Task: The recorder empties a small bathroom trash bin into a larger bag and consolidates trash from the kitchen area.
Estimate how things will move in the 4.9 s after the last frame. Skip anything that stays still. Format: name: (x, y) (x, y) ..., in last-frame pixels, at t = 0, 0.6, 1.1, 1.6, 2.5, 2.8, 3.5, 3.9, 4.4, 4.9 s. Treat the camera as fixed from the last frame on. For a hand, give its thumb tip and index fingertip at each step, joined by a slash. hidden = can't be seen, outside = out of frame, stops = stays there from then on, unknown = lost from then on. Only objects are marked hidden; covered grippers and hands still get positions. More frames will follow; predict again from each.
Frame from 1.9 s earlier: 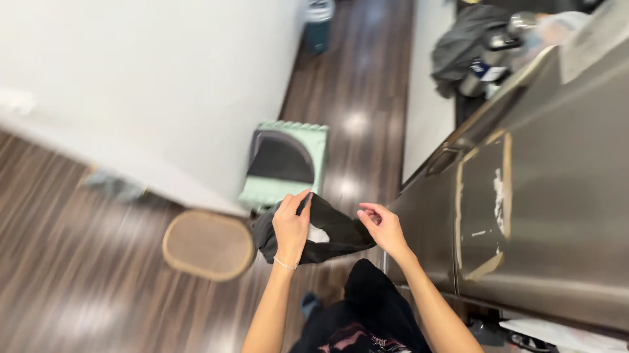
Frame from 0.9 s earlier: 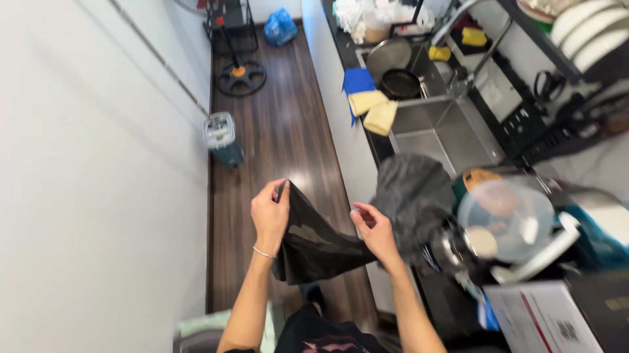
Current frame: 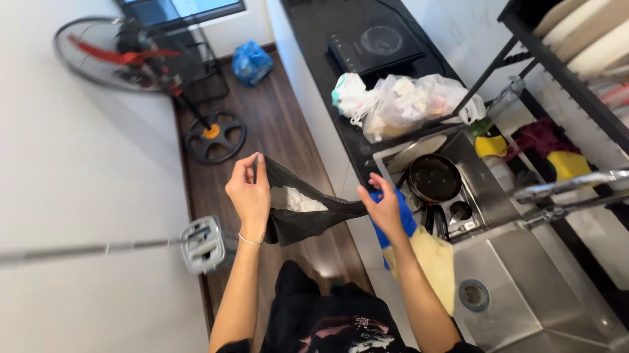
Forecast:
black trash bag: (300, 209) (310, 51) (326, 36) (328, 28) (313, 26) (312, 28) (294, 27) (307, 32) (311, 38) (312, 45)
translucent white bag of food waste: (398, 110) (398, 110) (390, 110) (411, 79) (380, 34) (378, 33) (344, 36) (322, 62) (319, 53) (318, 42)
left hand: (261, 157)/(258, 156) (303, 7)/(302, 10) outside outside outside outside/(331, 4) outside/(333, 1) (329, 5)/(335, 12) outside outside
right hand: (358, 190)/(370, 175) (383, 104)/(434, 86) (398, 105)/(414, 104) (436, 72)/(442, 75) (425, 25)/(428, 32) (406, 34)/(408, 41) (373, 40)/(380, 40) (323, 58)/(328, 57) (326, 68)/(330, 64) (355, 85)/(356, 86)

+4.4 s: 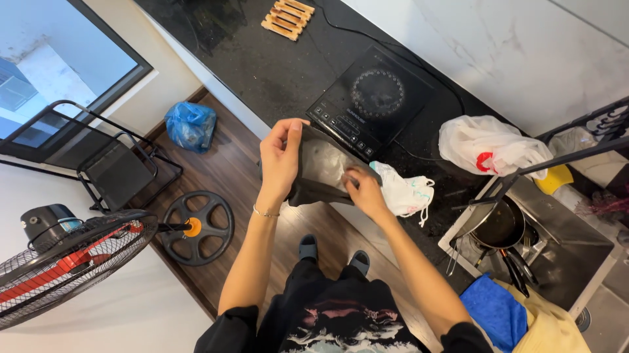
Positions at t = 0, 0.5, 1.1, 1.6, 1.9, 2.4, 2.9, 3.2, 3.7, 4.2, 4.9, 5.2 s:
black trash bag: (322, 172) (321, 172) (339, 173) (350, 178) (352, 180) (361, 185) (363, 185) (371, 185) (379, 188) (350, 196) (360, 184) (359, 191)
translucent white bag of food waste: (324, 165) (328, 166) (299, 154) (330, 162) (345, 170) (355, 171) (359, 176) (363, 174) (374, 183) hidden hidden hidden
white and teal drawstring bag: (404, 192) (404, 192) (404, 192) (404, 192) (404, 192) (404, 192) (404, 192) (433, 210) (475, 179) (377, 183) (341, 159) (344, 168)
left hand: (298, 125)/(307, 126) (271, 110)/(280, 111) (260, 127)/(263, 126) (296, 142)/(290, 137) (311, 140)/(304, 149) (322, 140)/(310, 150) (316, 137)/(309, 145) (321, 136)/(316, 142) (347, 155)/(338, 143) (338, 137)/(333, 139) (321, 130)/(332, 132) (328, 135)/(338, 134)
right hand: (344, 181)/(344, 173) (378, 175)/(377, 172) (410, 139)/(400, 137) (425, 140)/(421, 130) (388, 182)/(393, 167) (371, 201)/(374, 196) (395, 198)/(404, 200) (444, 197)/(466, 194) (480, 187)/(515, 186) (397, 184)/(413, 168) (351, 180)/(346, 170) (354, 183)/(350, 164)

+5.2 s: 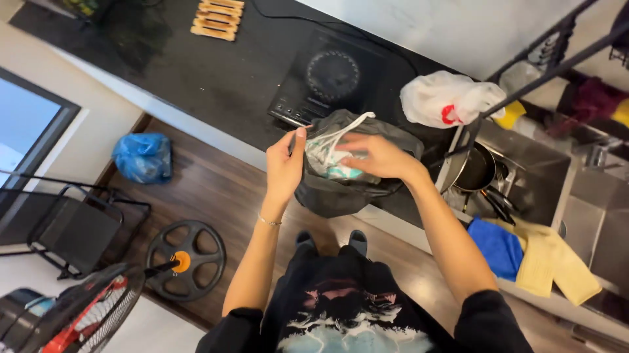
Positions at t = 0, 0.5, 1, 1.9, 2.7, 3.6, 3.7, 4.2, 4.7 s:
black trash bag: (349, 176) (364, 168) (364, 164) (377, 166) (374, 166) (349, 173) (346, 175) (354, 173) (349, 172)
white and teal drawstring bag: (332, 159) (341, 153) (349, 150) (419, 147) (414, 146) hidden hidden hidden hidden
white plastic bag with red logo: (450, 100) (450, 100) (450, 100) (440, 100) (446, 83) (376, 167) (377, 158) (372, 166) (364, 159)
left hand: (303, 129)/(311, 126) (317, 132)/(327, 131) (324, 135)/(333, 137) (328, 141)/(335, 140) (326, 125)/(334, 124) (315, 139)/(322, 129) (319, 143)/(326, 135) (320, 134)/(323, 129) (320, 137)/(315, 128)
right hand: (341, 170)/(331, 153) (344, 169)/(346, 166) (345, 175)/(340, 164) (446, 116)/(472, 81) (482, 58)/(480, 56) (348, 164)/(348, 160) (354, 149)/(353, 148) (359, 189)/(342, 164) (356, 189)/(343, 174)

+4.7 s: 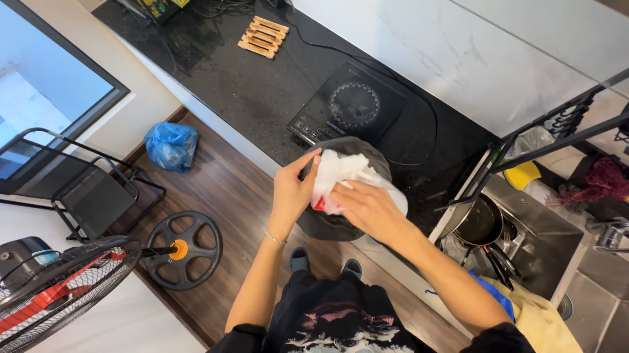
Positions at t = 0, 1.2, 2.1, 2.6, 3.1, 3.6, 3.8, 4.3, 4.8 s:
black trash bag: (339, 196) (328, 204) (335, 199) (328, 204) (330, 206) (320, 208) (323, 200) (333, 203) (323, 205)
white plastic bag with red logo: (354, 186) (335, 180) (344, 203) (366, 214) (354, 205) (330, 219) (324, 200) (333, 187) (316, 202)
left hand: (318, 159)/(317, 150) (283, 173)/(284, 169) (282, 157)/(288, 152) (278, 146)/(286, 142) (304, 145)/(308, 147) (279, 142)/(290, 145) (264, 139)/(275, 141) (272, 150)/(280, 149) (294, 156)/(303, 157)
right hand: (343, 213)/(333, 197) (378, 180)/(366, 174) (316, 209)/(307, 204) (336, 216)/(326, 207) (315, 220)/(314, 217) (322, 187)/(317, 175) (354, 180)/(352, 171) (400, 170)/(413, 146) (319, 207)/(316, 201)

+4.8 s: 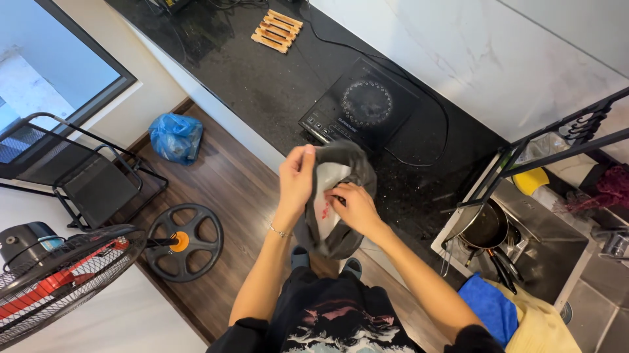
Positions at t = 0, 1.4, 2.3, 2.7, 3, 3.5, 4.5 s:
black trash bag: (336, 199) outside outside outside outside outside hidden
white plastic bag with red logo: (329, 196) outside outside outside outside outside hidden
left hand: (311, 148)/(319, 151) (525, 348)/(523, 350) outside outside outside unknown
right hand: (331, 201)/(328, 195) outside outside outside outside outside unknown

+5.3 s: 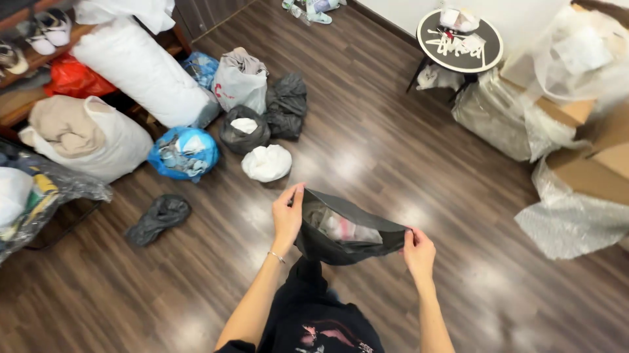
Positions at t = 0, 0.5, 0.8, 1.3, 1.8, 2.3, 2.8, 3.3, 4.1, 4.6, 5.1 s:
black trash bag: (344, 230) (371, 79) (378, 22) outside outside outside outside outside (354, 1) outside (353, 6)
white plastic bag with red logo: (346, 227) (374, 74) (381, 14) outside outside outside outside outside outside stops
left hand: (301, 187)/(303, 184) (339, 37)/(339, 40) outside outside outside outside outside outside outside outside outside
right hand: (408, 231)/(405, 227) (417, 90)/(415, 91) (420, 35)/(418, 40) outside outside/(387, 2) outside outside outside (364, 9)/(366, 12) outside outside

